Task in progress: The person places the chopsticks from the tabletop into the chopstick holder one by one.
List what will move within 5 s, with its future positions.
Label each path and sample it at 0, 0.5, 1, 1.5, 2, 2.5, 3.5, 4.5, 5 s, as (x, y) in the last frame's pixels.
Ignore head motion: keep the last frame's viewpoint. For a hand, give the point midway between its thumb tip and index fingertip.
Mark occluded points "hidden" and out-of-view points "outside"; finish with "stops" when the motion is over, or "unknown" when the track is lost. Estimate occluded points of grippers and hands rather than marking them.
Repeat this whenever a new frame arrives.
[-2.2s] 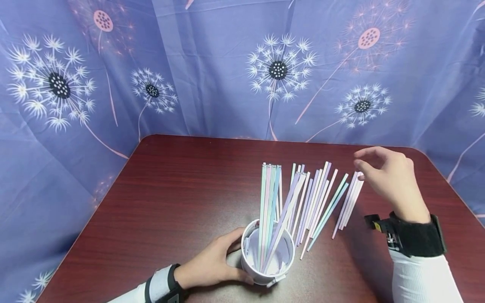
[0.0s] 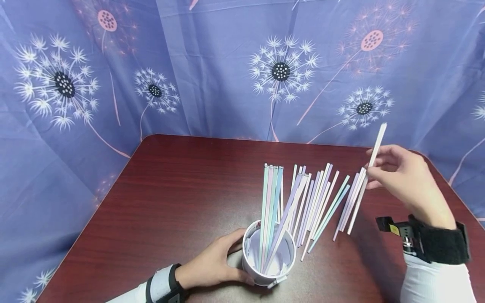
white chopstick: (368, 178) (366, 176) (293, 232) (291, 226) stops
white chopstick: (353, 200) (353, 200) (353, 200) (353, 200) (353, 200) (353, 200) (353, 198) (360, 170) (339, 194)
right hand: (369, 162) (367, 173) (317, 208) (321, 185) (341, 163) (375, 169) (364, 185) (366, 150) unknown

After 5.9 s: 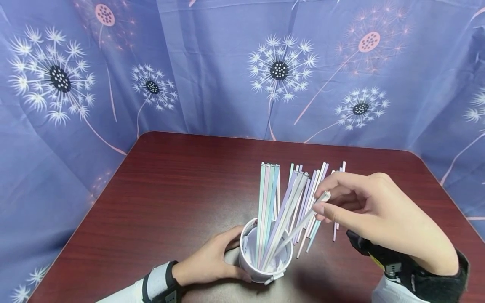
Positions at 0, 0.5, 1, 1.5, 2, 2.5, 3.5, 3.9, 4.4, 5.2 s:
white chopstick: (298, 228) (283, 220) (283, 220) (283, 220) (283, 220) (283, 220) (283, 220) (283, 220) (283, 220) hidden
pink chopstick: (343, 168) (343, 168) (343, 168) (343, 168) (342, 195) (350, 211) (339, 182) (342, 184) (309, 208) (287, 220)
right hand: (322, 207) (316, 187) (342, 158) (357, 167) (349, 186) (354, 190) (343, 155) (353, 171) (325, 197) (325, 180)

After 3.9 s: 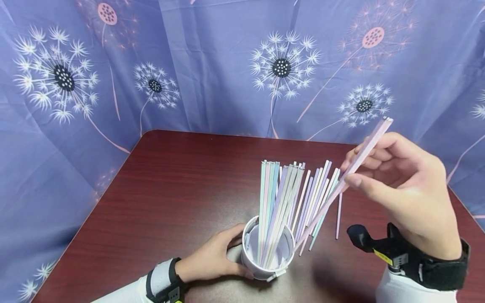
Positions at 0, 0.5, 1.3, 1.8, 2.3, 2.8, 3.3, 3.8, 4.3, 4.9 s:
pink chopstick: (344, 182) (311, 206) (289, 218) stops
purple chopstick: (339, 210) (339, 210) (339, 210) (339, 210) (339, 210) (345, 204) (356, 209) (357, 193) (353, 189) (345, 196)
right hand: (355, 169) (326, 195) (327, 178) (343, 150) (355, 168) (351, 190) (355, 191) (353, 169) (357, 171) (357, 190)

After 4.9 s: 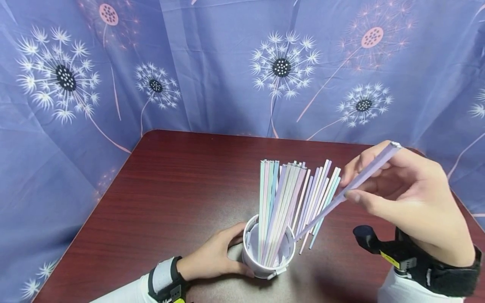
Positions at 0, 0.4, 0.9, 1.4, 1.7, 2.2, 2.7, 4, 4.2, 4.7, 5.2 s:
purple chopstick: (345, 194) (313, 205) (291, 216) stops
light blue chopstick: (322, 219) (322, 219) (322, 219) (322, 219) (322, 219) (325, 213) (348, 220) (353, 194) (352, 192) (361, 204) (332, 212)
right hand: (357, 188) (327, 191) (327, 184) (332, 157) (337, 162) (342, 187) (347, 184) (351, 155) (352, 155) (390, 168) unknown

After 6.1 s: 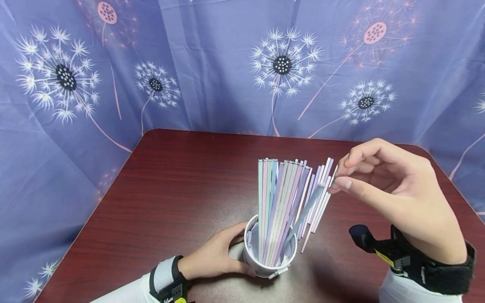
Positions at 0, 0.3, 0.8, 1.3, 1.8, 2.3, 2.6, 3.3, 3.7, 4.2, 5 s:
mint green chopstick: (326, 202) (326, 202) (326, 202) (326, 202) (327, 199) (348, 208) (353, 211) (341, 192) (331, 171) (334, 160) (368, 181)
right hand: (349, 179) (350, 177) (344, 151) (349, 148) (344, 173) (349, 185) (352, 184) (339, 163) (339, 147) (351, 138) (390, 166)

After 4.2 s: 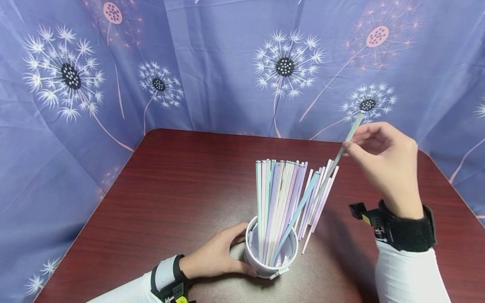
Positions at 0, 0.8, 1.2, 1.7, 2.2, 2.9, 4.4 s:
mint green chopstick: (336, 162) (370, 183) (329, 204) (328, 208) (304, 217) (296, 216) (296, 216)
pink chopstick: (325, 199) (325, 199) (325, 199) (325, 199) (325, 199) (325, 199) (344, 209)
right hand: (353, 139) (393, 167) (352, 191) (351, 195) (341, 195) (344, 158) (343, 187)

